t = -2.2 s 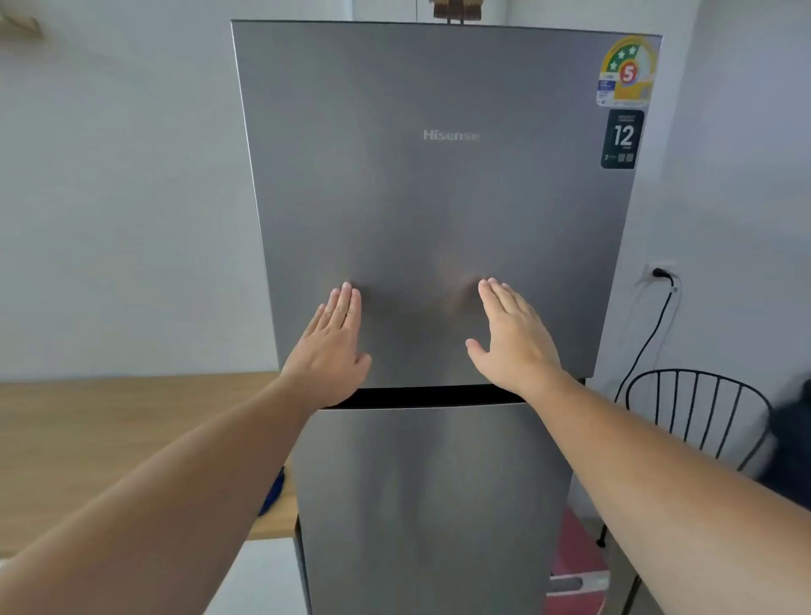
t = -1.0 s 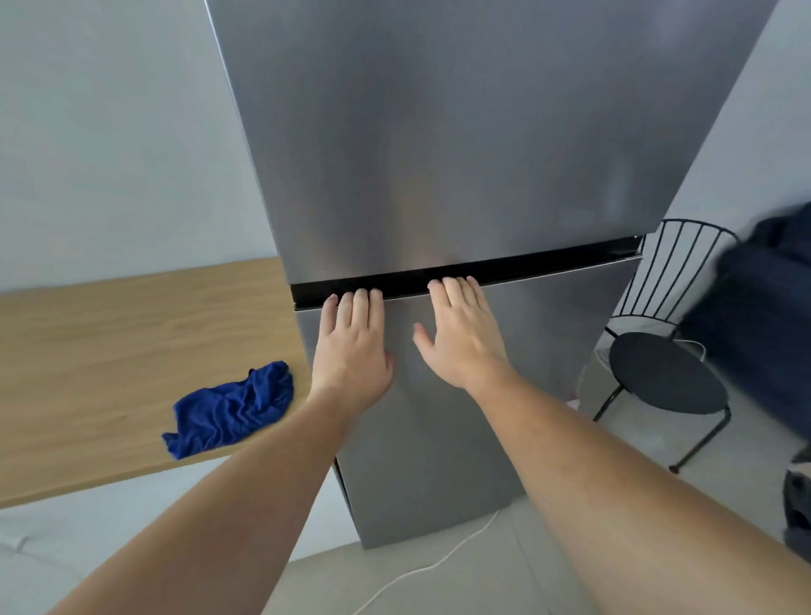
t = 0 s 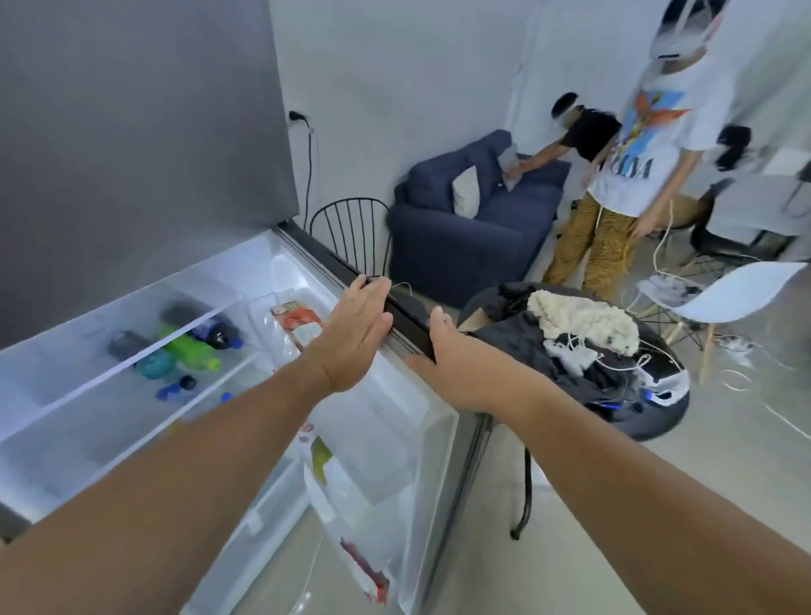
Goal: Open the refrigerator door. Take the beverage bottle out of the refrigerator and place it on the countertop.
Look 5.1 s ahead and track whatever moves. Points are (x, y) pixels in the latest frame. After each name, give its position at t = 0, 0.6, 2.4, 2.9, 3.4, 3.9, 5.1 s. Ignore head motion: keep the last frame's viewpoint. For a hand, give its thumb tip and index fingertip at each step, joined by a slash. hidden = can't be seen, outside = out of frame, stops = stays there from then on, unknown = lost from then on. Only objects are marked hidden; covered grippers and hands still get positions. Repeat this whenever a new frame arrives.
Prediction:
lower refrigerator door: (374, 437) (412, 374) (372, 369) stops
black-labeled bottle of blue drink: (142, 354) hidden hidden (160, 412) (54, 597) outside outside
Est cola bottle: (203, 326) (203, 326) (228, 351) (248, 351) (231, 474) outside outside
left hand: (386, 312)/(386, 281) (463, 276)/(452, 245) (192, 364)/(186, 363) (176, 447)/(172, 410) outside/(45, 597) outside outside
right hand: (408, 353)/(434, 308) (502, 270)/(525, 239) (236, 351)/(230, 337) (235, 373)/(253, 347) (210, 539)/(226, 471) outside outside

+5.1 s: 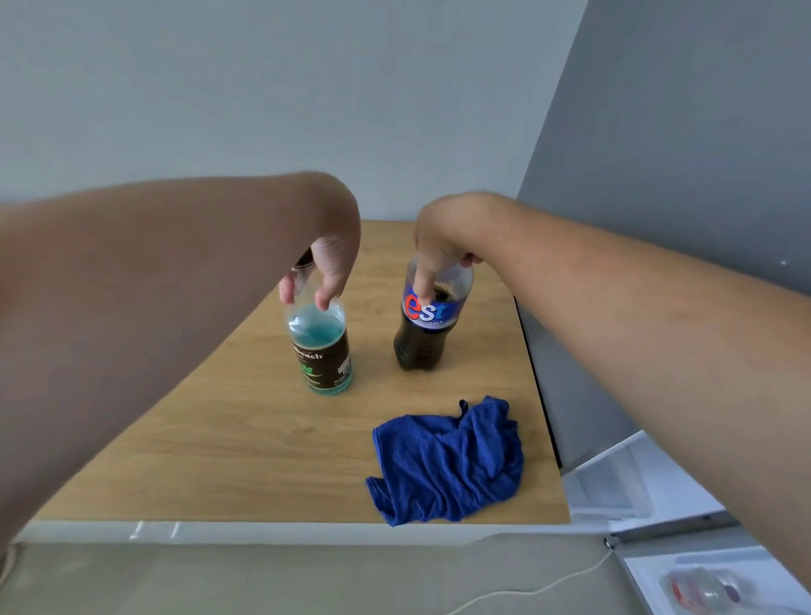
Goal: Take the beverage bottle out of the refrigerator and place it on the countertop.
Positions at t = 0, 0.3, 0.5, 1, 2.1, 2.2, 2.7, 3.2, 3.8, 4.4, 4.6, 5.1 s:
black-labeled bottle of blue drink: (318, 336) (335, 316) (340, 310) (338, 296) stops
Est cola bottle: (430, 311) (422, 302) (419, 300) (418, 289) stops
green tea bottle: (668, 358) (668, 358) (668, 358) (668, 358) (676, 348) (672, 350) (695, 430) outside (474, 487) (320, 357) (317, 359) (322, 369)
left hand: (313, 307)/(321, 284) (337, 282)/(334, 266) (350, 245)/(338, 250) (500, 409)/(497, 333) (672, 379)/(705, 334) (672, 379)/(707, 339) (688, 437)/(697, 401) outside/(777, 545) (499, 537)/(448, 496) (349, 389)/(332, 374) (358, 391)/(324, 369) (443, 539)/(415, 433)
right hand: (425, 302)/(444, 275) (418, 291)/(413, 259) (413, 294)/(407, 242) (555, 415)/(556, 369) (670, 385)/(706, 348) (675, 385)/(698, 348) (737, 468)/(741, 423) outside (461, 493)/(518, 461) (283, 331)/(310, 317) (270, 353)/(307, 313) (444, 524)/(433, 432)

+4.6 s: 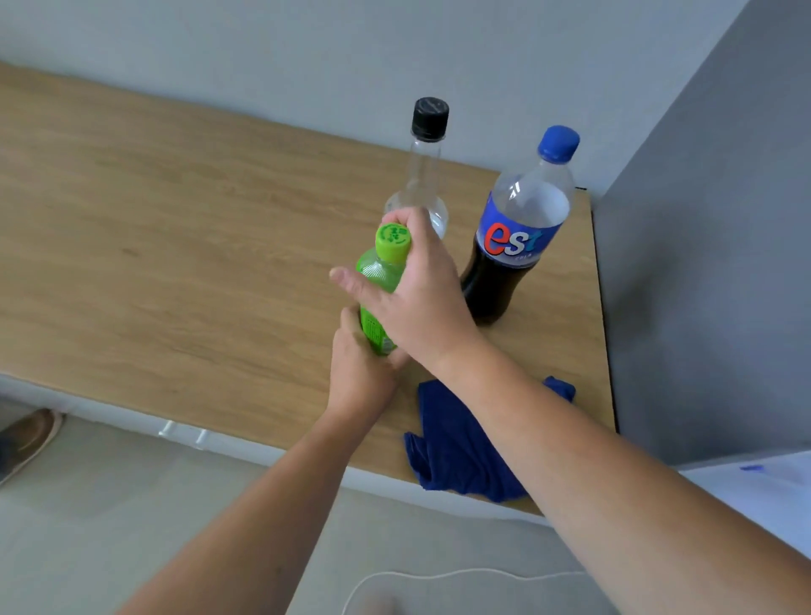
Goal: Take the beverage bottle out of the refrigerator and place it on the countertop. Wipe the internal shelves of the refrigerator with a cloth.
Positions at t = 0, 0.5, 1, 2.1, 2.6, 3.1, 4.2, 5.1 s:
blue cloth: (469, 441) (487, 434) (547, 562) (733, 422) (789, 411) (718, 398) (775, 371) (713, 423)
left hand: (418, 338)/(383, 307) (479, 517)/(467, 399) (512, 606)/(532, 562) (744, 476)/(720, 391) (699, 435)/(638, 369) (670, 429)/(629, 374) (663, 423)/(617, 369) (688, 440)/(622, 375)
right hand: (337, 269)/(385, 233) (488, 504)/(492, 402) outside/(564, 574) (736, 430)/(731, 395) (770, 398)/(768, 375) (711, 395)/(684, 368) (789, 380)/(795, 359) (711, 431)/(700, 400)

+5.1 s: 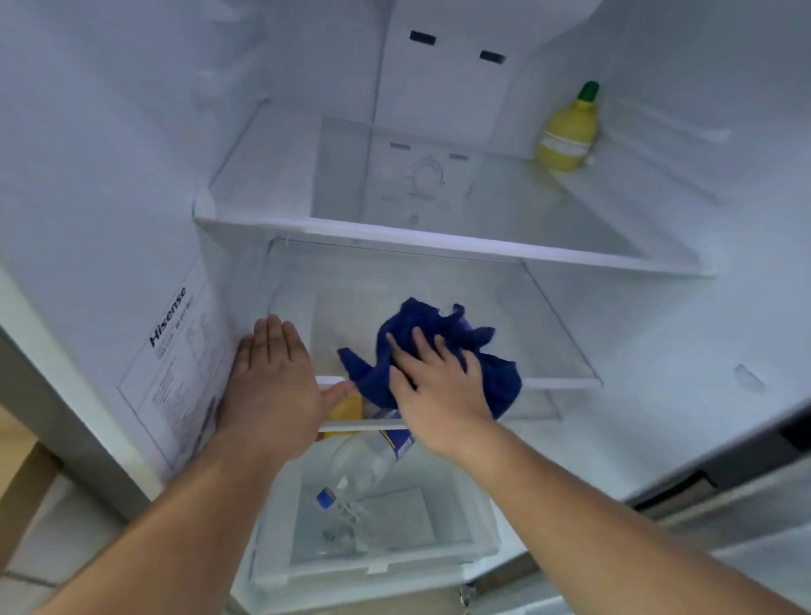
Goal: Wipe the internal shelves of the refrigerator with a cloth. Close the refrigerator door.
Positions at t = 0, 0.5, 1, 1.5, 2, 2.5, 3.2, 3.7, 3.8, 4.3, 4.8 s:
blue cloth: (431, 361) (507, 291) (381, 341) (325, 356) (400, 314) (421, 342) hidden hidden hidden outside hidden
left hand: (353, 379)/(281, 319) (351, 375)/(288, 315) (420, 408)/(354, 291) (347, 394)/(281, 308) (439, 334)/(398, 277) (368, 383)/(392, 324) unknown
right hand: (398, 362)/(391, 328) (508, 279)/(508, 264) (397, 355)/(384, 320) (304, 337)/(284, 307) (431, 287)/(424, 274) (442, 393)/(450, 346) outside unknown

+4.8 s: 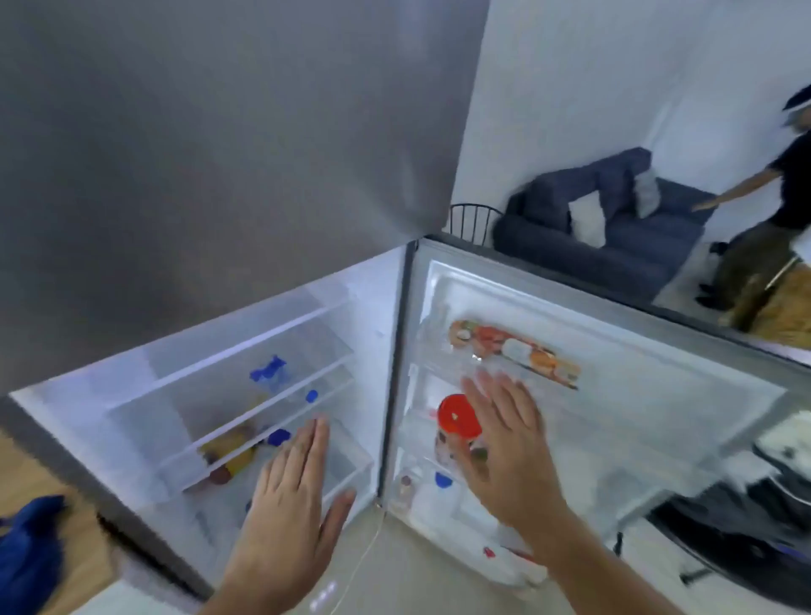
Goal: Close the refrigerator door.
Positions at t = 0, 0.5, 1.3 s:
lower refrigerator door: (570, 425) (581, 426) (580, 558)
left hand: (353, 482)/(324, 414) (626, 315)/(590, 280) (605, 476)/(546, 380)
right hand: (452, 435)/(465, 382) (759, 357)/(773, 333) (547, 406)/(518, 348)

